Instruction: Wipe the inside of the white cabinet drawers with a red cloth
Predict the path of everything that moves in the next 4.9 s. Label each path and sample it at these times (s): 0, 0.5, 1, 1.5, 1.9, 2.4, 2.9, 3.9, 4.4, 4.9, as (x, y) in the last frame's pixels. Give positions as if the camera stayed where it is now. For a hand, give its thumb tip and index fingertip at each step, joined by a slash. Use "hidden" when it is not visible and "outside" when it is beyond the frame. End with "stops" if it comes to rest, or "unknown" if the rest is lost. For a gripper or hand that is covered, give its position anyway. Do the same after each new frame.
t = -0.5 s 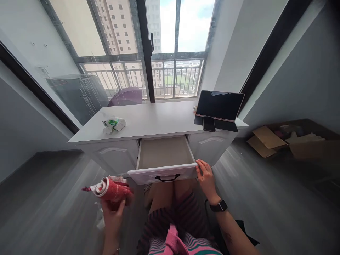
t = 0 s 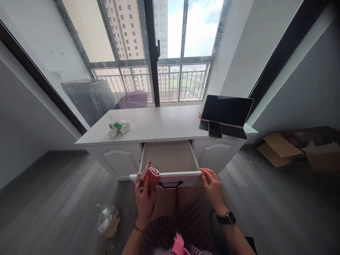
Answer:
red cloth with white trim: (151, 178) (195, 177) (196, 185) (179, 187) (164, 187) (166, 185) (167, 182) (143, 184) (147, 189) (150, 194)
white drawer with black handle: (168, 164) (169, 164) (169, 163) (168, 163) (167, 163) (168, 163) (168, 162) (169, 164) (167, 156) (167, 149)
left hand: (151, 187)/(148, 176) (186, 186)/(194, 175) (198, 191)/(200, 185) (180, 195)/(185, 188) (163, 193)/(167, 193) unknown
right hand: (203, 174)/(199, 170) (207, 171)/(201, 171) (207, 170)/(201, 171) (206, 170)/(201, 171) (206, 170)/(200, 172) (205, 170)/(201, 172) (205, 169)/(201, 171) (174, 191)/(167, 183) (168, 162)/(166, 162) (167, 152)/(166, 151)

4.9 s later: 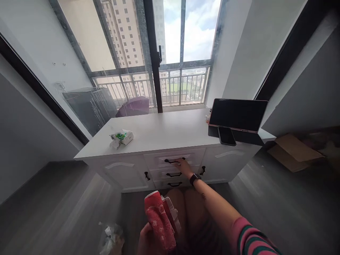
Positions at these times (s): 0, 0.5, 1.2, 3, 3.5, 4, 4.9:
red cloth with white trim: (161, 220) (175, 244) outside (161, 250) (167, 245) (172, 240) (182, 192)
white drawer with black handle: (173, 174) (173, 174) (173, 174) (173, 174) (175, 178) (177, 182) (181, 192)
left hand: (158, 222)/(164, 216) (174, 244)/(173, 232) outside (157, 248)/(162, 239) unknown
right hand: (175, 163)/(173, 161) (192, 234)/(189, 219) outside (176, 213)/(173, 201) unknown

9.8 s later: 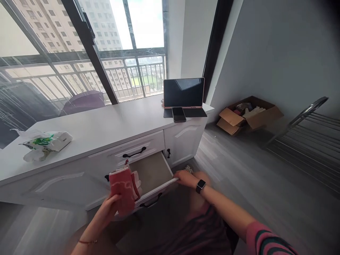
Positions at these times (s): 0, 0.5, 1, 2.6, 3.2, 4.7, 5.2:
red cloth with white trim: (124, 190) (169, 212) hidden hidden (171, 189) (119, 231) hidden
white drawer with black handle: (149, 181) (143, 180) (144, 182) (143, 182) (144, 181) (144, 177) (143, 172)
left hand: (122, 196)/(124, 191) (169, 208)/(171, 205) unknown
right hand: (177, 182)/(174, 180) (171, 175)/(173, 174) (173, 170)/(172, 172) (170, 168)/(171, 173) (171, 167)/(173, 173) (155, 182)/(153, 184) unknown

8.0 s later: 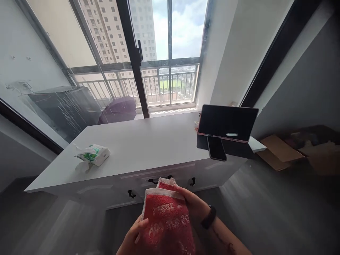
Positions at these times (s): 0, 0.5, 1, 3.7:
red cloth with white trim: (167, 220) outside outside outside
white drawer with black handle: (161, 176) (161, 176) (161, 176) (165, 200)
left hand: (146, 217)/(158, 214) outside outside outside
right hand: (173, 187)/(165, 192) outside outside (167, 251)/(164, 241)

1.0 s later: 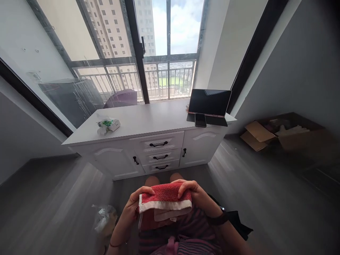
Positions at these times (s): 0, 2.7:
red cloth with white trim: (165, 203) (145, 174)
white drawer with black handle: (158, 142) (161, 154)
left hand: (148, 197)/(150, 194) (132, 174)/(130, 173)
right hand: (180, 192)/(178, 199) (161, 176)/(159, 172)

